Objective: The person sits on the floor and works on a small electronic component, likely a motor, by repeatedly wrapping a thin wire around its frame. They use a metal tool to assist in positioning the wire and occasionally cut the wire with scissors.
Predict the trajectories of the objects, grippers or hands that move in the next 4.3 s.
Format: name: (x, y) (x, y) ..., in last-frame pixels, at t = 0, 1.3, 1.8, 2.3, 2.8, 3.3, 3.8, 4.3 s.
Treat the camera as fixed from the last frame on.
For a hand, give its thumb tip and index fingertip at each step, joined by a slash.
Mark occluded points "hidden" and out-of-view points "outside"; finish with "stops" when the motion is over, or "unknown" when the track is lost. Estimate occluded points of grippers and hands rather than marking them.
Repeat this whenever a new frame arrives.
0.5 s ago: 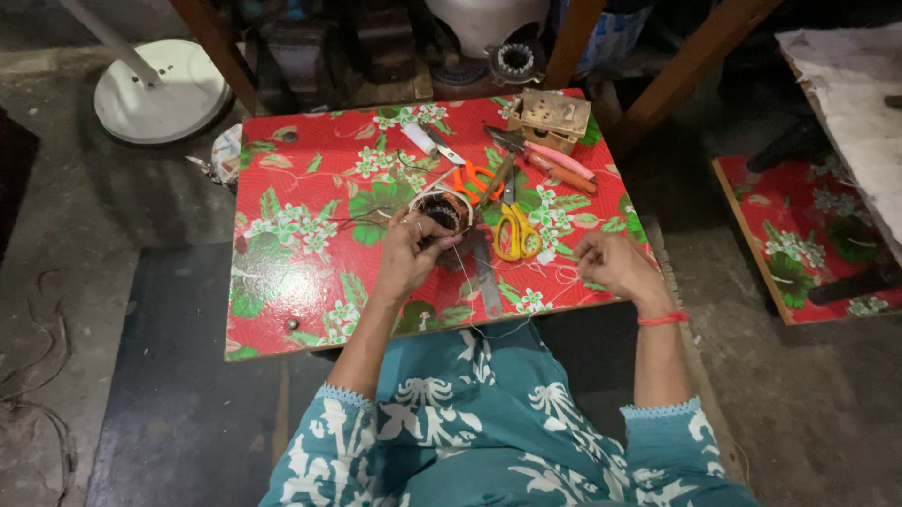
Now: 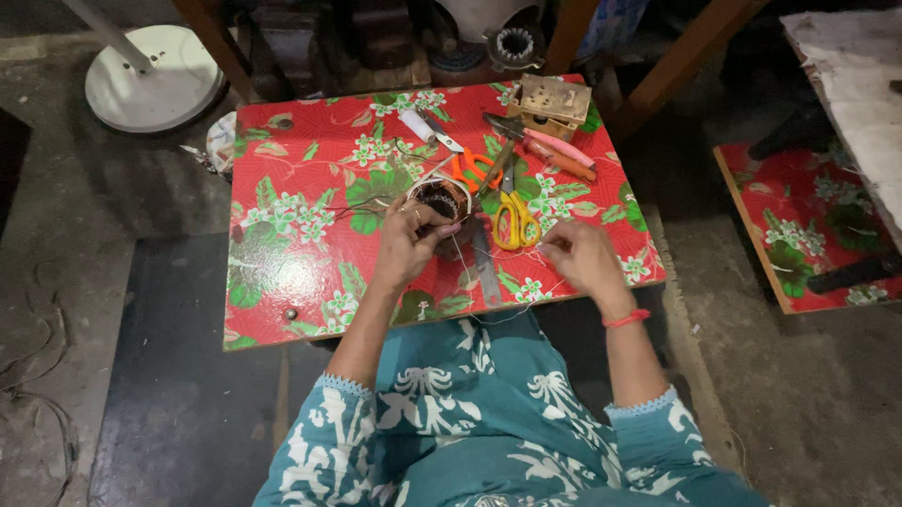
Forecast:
right hand: (543, 245)/(548, 239) (480, 255)/(486, 250) (477, 244)/(483, 245) (475, 245)/(482, 244) (469, 244)/(476, 245) (460, 242)/(465, 236) (460, 244)/(462, 234) (466, 240)/(466, 231)

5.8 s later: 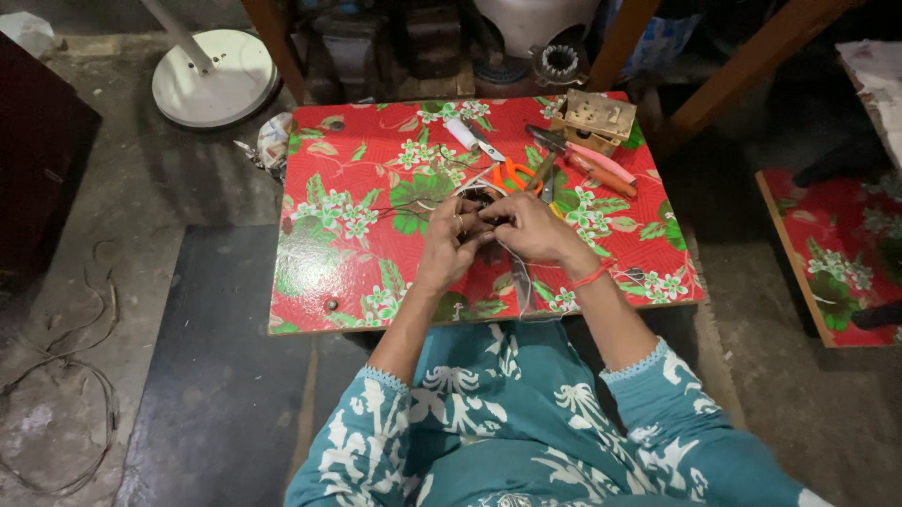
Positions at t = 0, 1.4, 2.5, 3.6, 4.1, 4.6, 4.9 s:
white thread: (519, 265) (527, 250) (506, 263) hidden (555, 261) (537, 271) (533, 270)
right hand: (494, 232)/(484, 220) (586, 219)/(576, 210) (509, 256)/(493, 244) unknown

